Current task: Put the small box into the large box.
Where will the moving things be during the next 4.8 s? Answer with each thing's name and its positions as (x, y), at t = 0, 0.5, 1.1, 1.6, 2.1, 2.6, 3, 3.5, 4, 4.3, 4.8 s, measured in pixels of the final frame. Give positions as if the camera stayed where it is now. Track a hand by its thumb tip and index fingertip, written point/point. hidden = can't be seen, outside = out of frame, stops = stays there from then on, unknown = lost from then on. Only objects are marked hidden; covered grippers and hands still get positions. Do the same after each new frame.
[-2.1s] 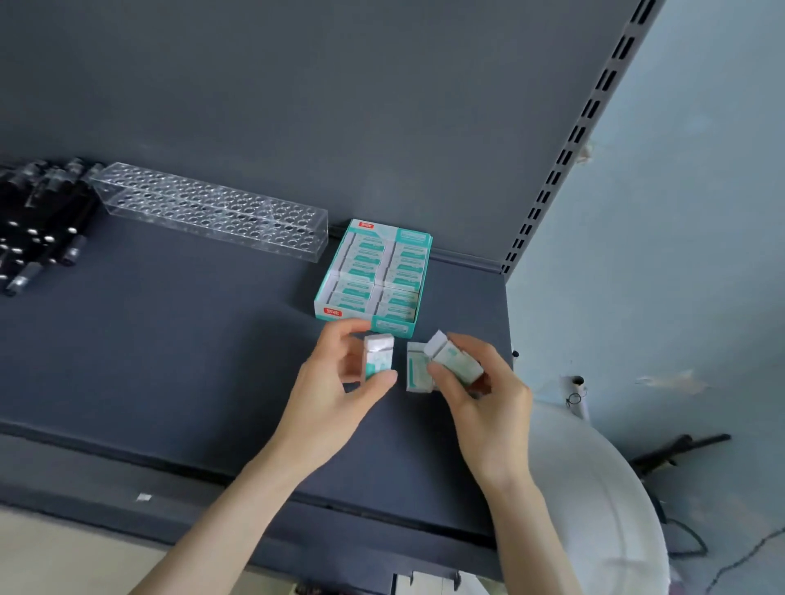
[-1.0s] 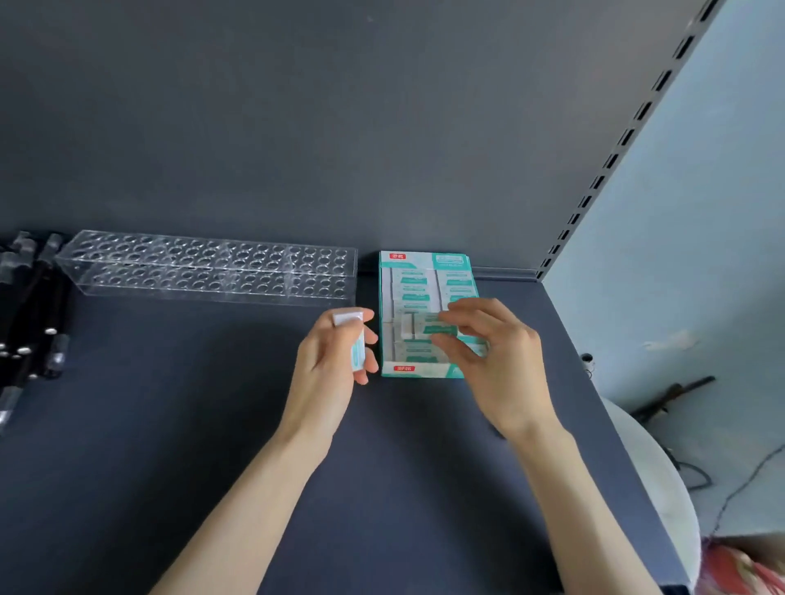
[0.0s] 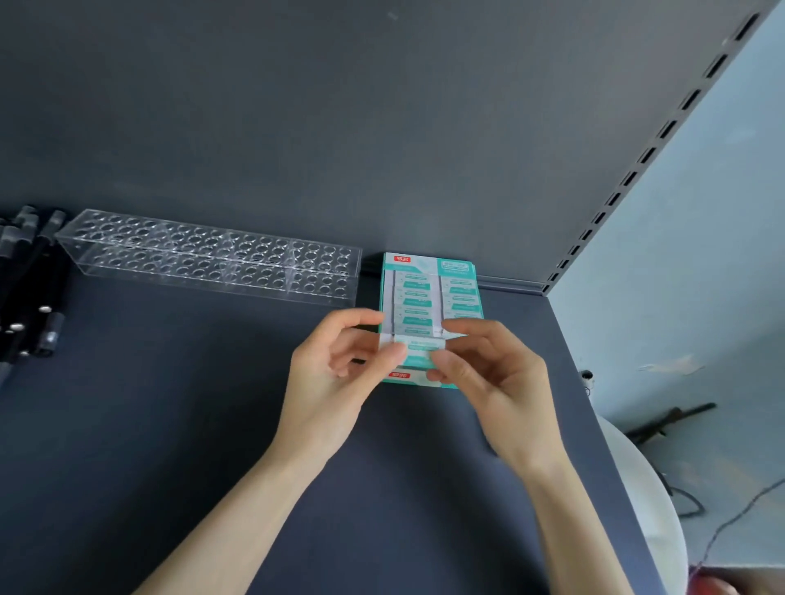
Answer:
small white and teal box: (417, 352) (466, 336) stops
small white and teal box: (513, 428) (513, 428) (513, 428) (513, 428) (509, 452) (487, 476) (393, 376) (383, 344) (353, 318) (381, 332) (439, 359)
small white and teal box: hidden hidden hidden (528, 403) (549, 449) (532, 443) (476, 393) (441, 356) (414, 355) stops
left hand: (402, 349)/(390, 325) (416, 368)/(379, 301) (414, 365)/(385, 308) (457, 411)/(444, 380) (521, 468)/(496, 432) (487, 484)/(490, 466) (407, 388)/(418, 380) (417, 362)/(415, 353) (353, 321)/(362, 313) (376, 331)/(366, 314) (419, 367)/(418, 345)
right hand: (438, 352)/(439, 334) (473, 346)/(472, 332) (473, 347)/(469, 334) (511, 393)/(516, 372) (517, 451)/(523, 439) (500, 453)/(518, 405) (446, 398)/(458, 381) (439, 367)/(447, 347) (426, 366)/(422, 351) (428, 365)/(422, 339) (446, 369)/(446, 343)

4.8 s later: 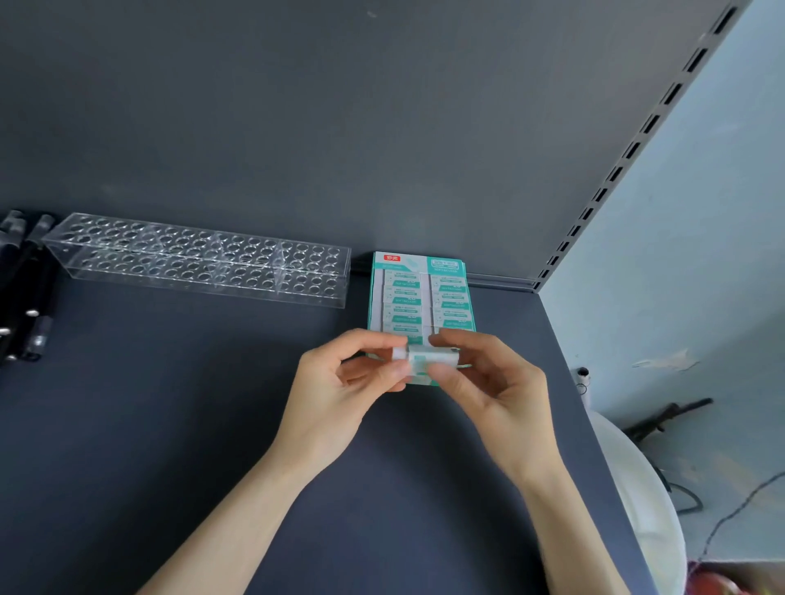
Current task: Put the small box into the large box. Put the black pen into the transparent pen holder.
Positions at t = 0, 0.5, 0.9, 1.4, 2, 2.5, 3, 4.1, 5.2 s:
small white and teal box: (426, 357) (459, 355) (453, 357) (452, 357) (452, 357) (452, 357) hidden hidden hidden
black pen: hidden hidden hidden hidden hidden hidden hidden outside (90, 193)
left hand: (406, 365)/(405, 344) (404, 367)/(366, 309) (405, 362)/(375, 308) (405, 360)/(380, 311) (241, 370)/(237, 357) outside outside outside outside
right hand: (433, 366)/(433, 341) (466, 365)/(461, 356) (457, 374)/(450, 357) (442, 384)/(440, 354) (350, 344)/(347, 337) (21, 364)/(19, 358) outside/(18, 253) outside (82, 158)/(91, 134)

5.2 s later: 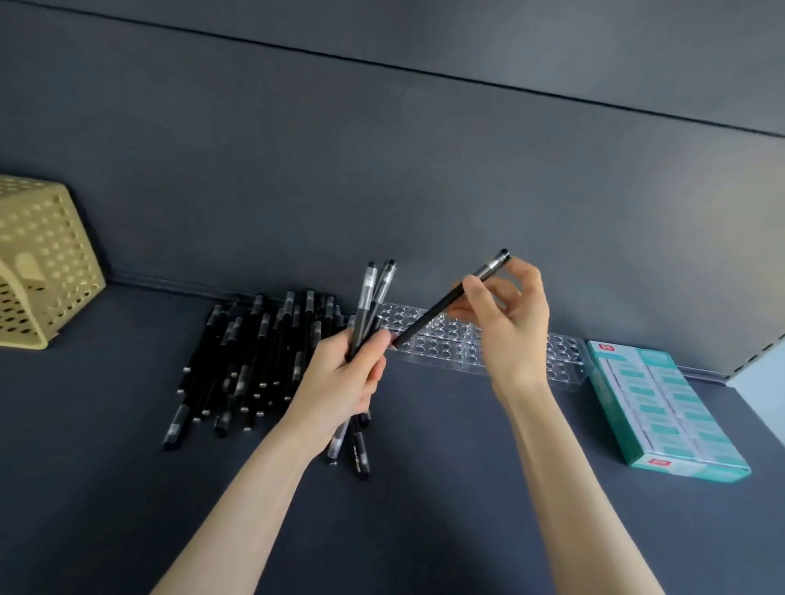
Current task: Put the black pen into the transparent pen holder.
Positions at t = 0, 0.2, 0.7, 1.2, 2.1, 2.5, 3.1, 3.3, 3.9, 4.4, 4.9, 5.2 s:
black pen: (451, 298) (429, 273) (387, 268) (383, 282) (381, 276) stops
black pen: (342, 420) (325, 372) (317, 356) (319, 352) (397, 318) (371, 332) (411, 314) (421, 289) (408, 266) (395, 282) stops
black pen: (374, 312) (323, 282) (305, 281) (316, 286) (339, 293) (340, 287) (370, 316) (342, 297) (335, 296) (338, 296) (393, 310) (410, 310)
black pen: (362, 313) (311, 289) (294, 288) (304, 293) (320, 296) (311, 292) (344, 316) (318, 303) (315, 303) (318, 304) (356, 321) (357, 322)
left hand: (389, 331)/(388, 359) (340, 291)/(361, 305) (321, 291)/(344, 294) (331, 301)/(355, 303) (349, 325)/(360, 328) (351, 315)/(350, 297) (379, 350)/(354, 366) (349, 315)/(346, 342) (336, 308)/(357, 320) (339, 310)/(357, 323) (383, 341)/(385, 355) (382, 340)/(387, 346)
right hand: (468, 276)/(488, 262) (440, 254)/(470, 222) (387, 256)/(399, 225) (387, 270)/(390, 251) (442, 310)/(438, 299) (386, 351)/(381, 349) (431, 287)/(433, 283) (443, 269)/(465, 247) (418, 258)/(429, 218) (401, 282)/(401, 250) (392, 299)/(408, 270) (414, 299)/(433, 263)

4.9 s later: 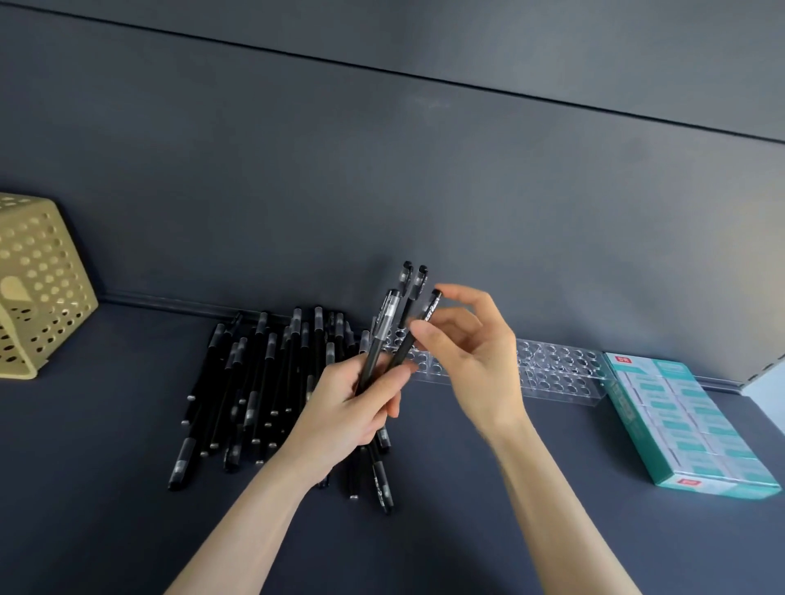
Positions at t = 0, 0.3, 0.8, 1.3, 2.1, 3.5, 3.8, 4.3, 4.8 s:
black pen: (415, 331) (432, 332) (441, 285) (426, 300) stops
black pen: (375, 343) (376, 345) (359, 324) (367, 322) (470, 300) (441, 302) stops
left hand: (408, 368)/(407, 379) (404, 365)/(409, 371) (350, 329)/(378, 338) (362, 339)/(382, 333) (402, 347)/(376, 302) (346, 364)/(322, 342) (324, 382)/(280, 357) (319, 353)/(280, 352) (300, 352)/(274, 371)
right hand: (415, 322)/(431, 290) (437, 320)/(456, 282) (448, 272)/(467, 239) (433, 297)/(436, 268) (490, 277)/(508, 253) (423, 336)/(425, 322) (347, 381)/(365, 379) (361, 374)/(365, 385) (368, 372)/(367, 379)

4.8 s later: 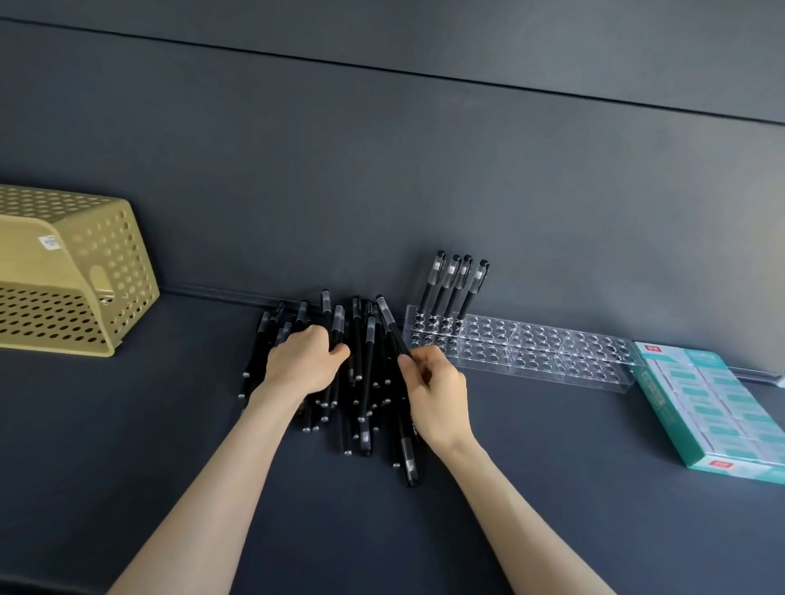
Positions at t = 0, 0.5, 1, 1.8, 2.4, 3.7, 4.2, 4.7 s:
black pen: (395, 331) (430, 317) (479, 370) (505, 274) (488, 292) stops
black pen: (337, 337) (371, 292) (454, 291) (416, 298) (430, 303) (516, 281) (502, 290) (509, 291)
black pen: hidden (361, 300) (441, 303) (406, 306) (419, 309) (445, 317) (448, 319) (473, 325)
black pen: (326, 315) (348, 277) (434, 283) (393, 291) (408, 295) (434, 304) (439, 308) (463, 316)
left hand: (341, 336)/(319, 351) (368, 307)/(370, 320) (480, 320)/(459, 338) (425, 309)/(438, 326) (436, 318)/(448, 334) (456, 326)/(470, 340) (456, 332)/(472, 345) (483, 344)/(493, 356)
right hand: (404, 354)/(403, 361) (436, 341)/(429, 348) (472, 373)/(469, 374) (497, 273)/(530, 220) (495, 285)/(499, 260) (524, 265)/(538, 240) (509, 281)/(512, 255) (502, 302)/(510, 289)

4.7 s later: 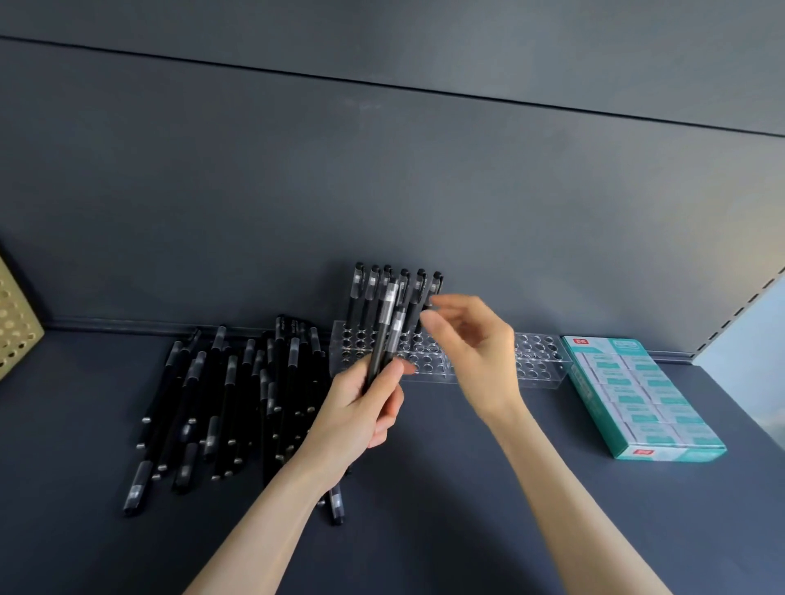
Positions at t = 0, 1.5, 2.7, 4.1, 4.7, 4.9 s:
black pen: (392, 342) (447, 298) (442, 304) stops
black pen: (381, 334) (383, 326) (468, 323) (456, 306) stops
left hand: (402, 362)/(416, 373) (378, 349)/(401, 361) (396, 364)/(367, 326) (352, 347)/(317, 318) (204, 391)/(151, 367) (212, 385)/(163, 355)
right hand: (422, 314)/(429, 300) (455, 290)/(460, 260) (479, 299)/(505, 267) (461, 312)/(472, 279) (264, 376)/(289, 349) (259, 371)/(288, 343)

